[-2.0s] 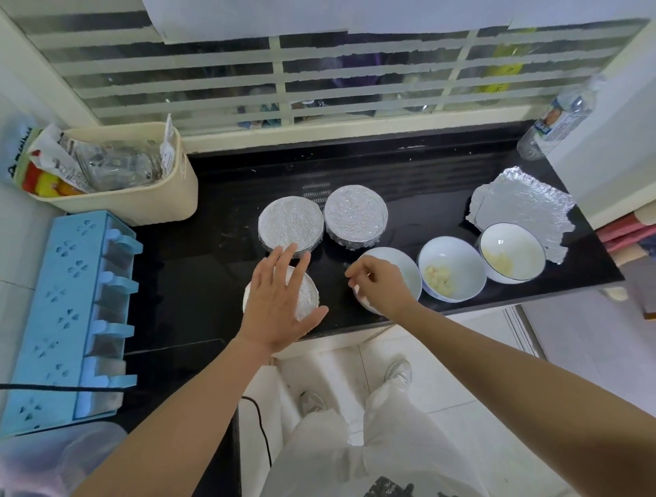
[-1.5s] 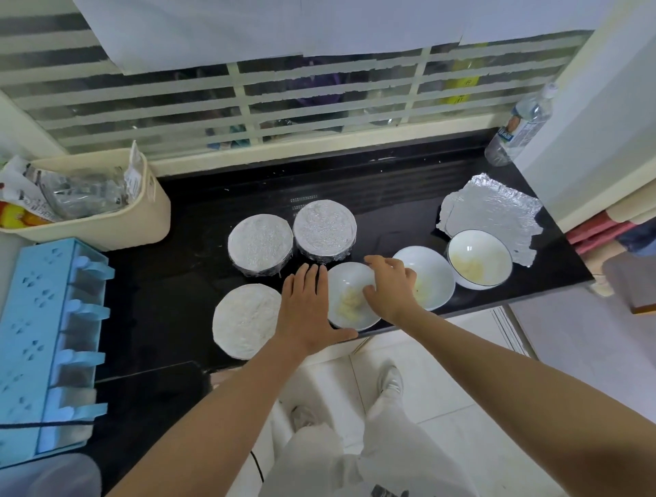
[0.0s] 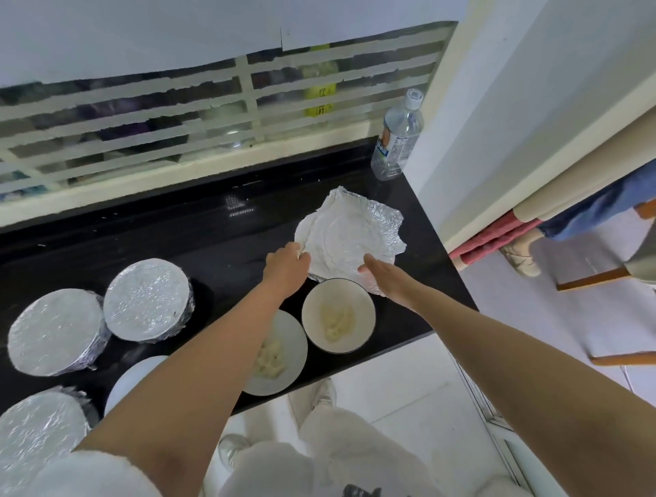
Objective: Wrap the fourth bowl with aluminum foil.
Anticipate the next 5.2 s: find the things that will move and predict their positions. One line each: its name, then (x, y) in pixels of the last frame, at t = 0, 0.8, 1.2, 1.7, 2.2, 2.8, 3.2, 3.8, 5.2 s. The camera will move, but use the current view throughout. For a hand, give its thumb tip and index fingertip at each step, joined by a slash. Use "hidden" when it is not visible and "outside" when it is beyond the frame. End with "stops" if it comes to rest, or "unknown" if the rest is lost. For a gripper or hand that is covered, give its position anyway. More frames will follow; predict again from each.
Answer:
white bowl with chopped garlic: (136, 383) (136, 383) (136, 383) (136, 383) hidden hidden hidden hidden (154, 412)
aluminum foil sheet: (348, 236) (343, 235) (310, 230) (190, 278) (135, 430) (140, 429) (142, 425) (126, 448) (137, 430)
foil-covered bowl: (39, 443) (39, 443) (39, 443) (39, 443) (39, 443) (35, 442) (36, 441) (19, 451) (19, 451)
left hand: (303, 252)/(300, 246) (303, 259)/(298, 266) (304, 225)/(302, 236) (120, 265)/(134, 272) (60, 390)/(56, 378) (102, 448)/(81, 379) (96, 450)/(84, 380) (115, 455)/(113, 387) (184, 452)/(134, 363)
right hand: (367, 255)/(359, 271) (358, 250)/(352, 260) (308, 253)/(315, 224) (217, 253)/(215, 256) (174, 383)/(196, 373) (187, 374)/(188, 380) (190, 371)/(192, 378) (179, 390)/(188, 376) (176, 444)/(153, 362)

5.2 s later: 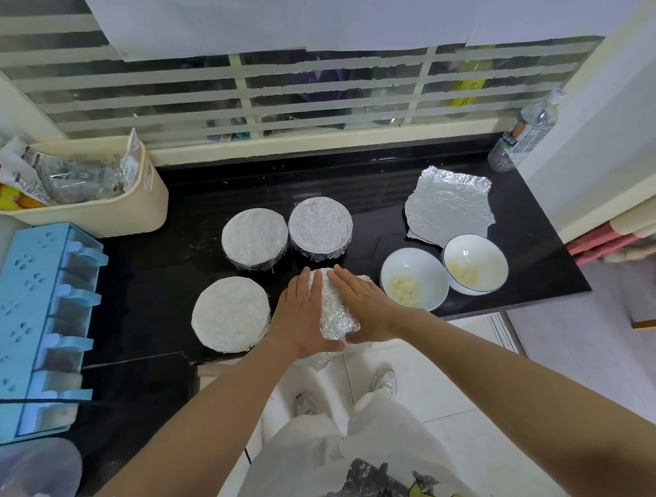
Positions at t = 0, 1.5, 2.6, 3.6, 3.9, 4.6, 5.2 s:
left hand: (350, 341)/(315, 267) (352, 337)/(316, 262) (354, 339)/(312, 271) (362, 334)/(327, 274) (355, 335)/(325, 276) (353, 331)/(326, 276) (347, 330)/(318, 270)
right hand: (340, 337)/(331, 268) (341, 341)/(331, 264) (331, 290)/(335, 265) (338, 282)/(329, 267) (345, 280)/(345, 260) (336, 281)/(334, 268) (356, 311)/(348, 291)

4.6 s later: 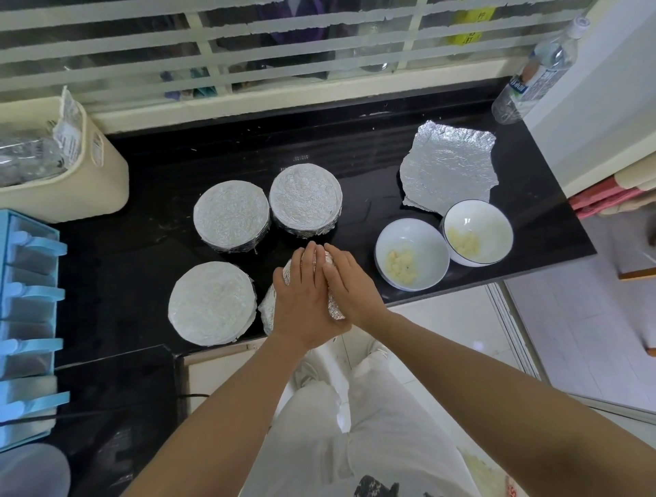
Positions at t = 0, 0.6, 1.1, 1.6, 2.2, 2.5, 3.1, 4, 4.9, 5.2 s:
left hand: (347, 314)/(315, 255) (340, 313)/(306, 248) (341, 312)/(305, 249) (344, 309)/(306, 250) (345, 308)/(305, 250) (346, 307)/(307, 249) (347, 306)/(306, 250) (349, 304)/(307, 249) (352, 296)/(309, 246) (352, 306)/(321, 252)
right hand: (326, 262)/(323, 246) (350, 294)/(340, 272) (350, 282)/(349, 283) (354, 280)/(350, 281) (356, 296)/(339, 290) (349, 301)/(336, 279) (350, 296)/(339, 289) (345, 291)/(338, 296) (337, 265)/(329, 263) (338, 263)/(329, 267)

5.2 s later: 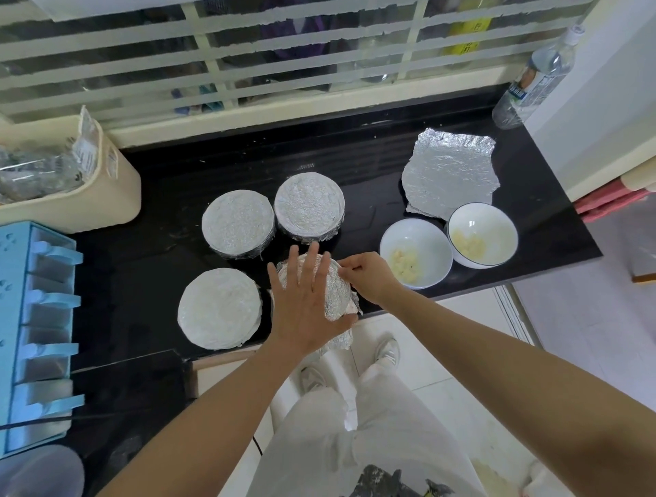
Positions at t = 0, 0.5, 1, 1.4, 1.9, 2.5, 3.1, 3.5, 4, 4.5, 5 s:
right hand: (341, 269)/(333, 273) (359, 296)/(348, 281) (344, 302)/(348, 296) (346, 301)/(349, 295) (349, 297)/(348, 298) (346, 286)/(338, 296) (338, 261)/(343, 281) (344, 270)/(345, 287) (353, 306)/(347, 290) (350, 292)/(348, 293) (357, 288)/(358, 291)

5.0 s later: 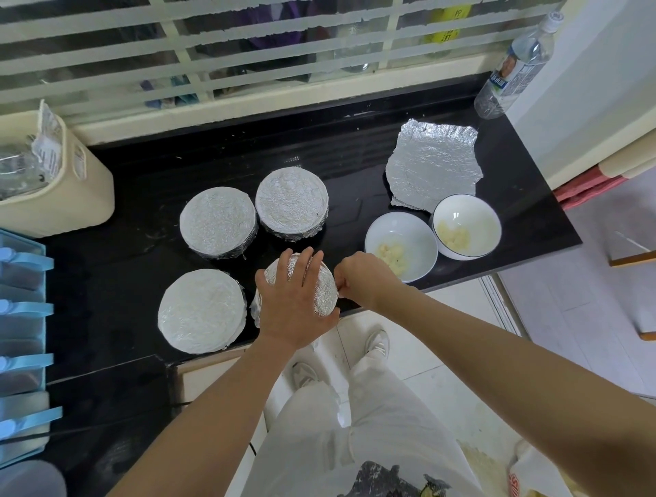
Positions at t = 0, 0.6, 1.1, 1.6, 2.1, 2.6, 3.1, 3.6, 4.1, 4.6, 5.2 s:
left hand: (335, 306)/(314, 257) (340, 303)/(312, 256) (349, 292)/(298, 244) (349, 304)/(317, 253) (342, 300)/(316, 256) (341, 303)/(315, 257) (341, 304)/(315, 257) (341, 302)/(314, 257) (345, 298)/(312, 255) (350, 288)/(283, 250) (339, 306)/(315, 263)
right hand: (343, 285)/(344, 287) (337, 292)/(337, 300) (332, 276)/(327, 280) (319, 262)/(322, 272) (346, 291)/(338, 276) (343, 286)/(338, 288) (344, 278)/(339, 281) (341, 286)/(335, 295) (335, 285)/(332, 298) (325, 262)/(320, 266) (331, 267)/(318, 265)

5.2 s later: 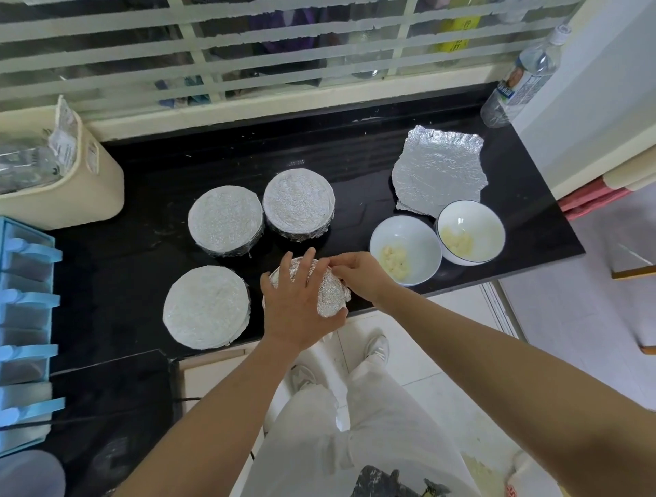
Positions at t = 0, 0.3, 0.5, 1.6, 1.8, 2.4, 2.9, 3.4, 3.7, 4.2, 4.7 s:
left hand: (342, 306)/(320, 264) (342, 306)/(320, 264) (342, 306)/(320, 263) (342, 307)/(319, 263) (342, 305)/(320, 263) (348, 286)/(303, 250) (351, 301)/(316, 253) (340, 302)/(310, 265) stops
right hand: (336, 268)/(323, 265) (349, 291)/(335, 282) (344, 286)/(339, 285) (340, 279)/(334, 282) (338, 282)/(335, 284) (328, 266)/(326, 270) (318, 263)/(320, 275) (347, 286)/(333, 275) (339, 295)/(336, 293) (339, 287)/(339, 293) (341, 287)/(338, 290)

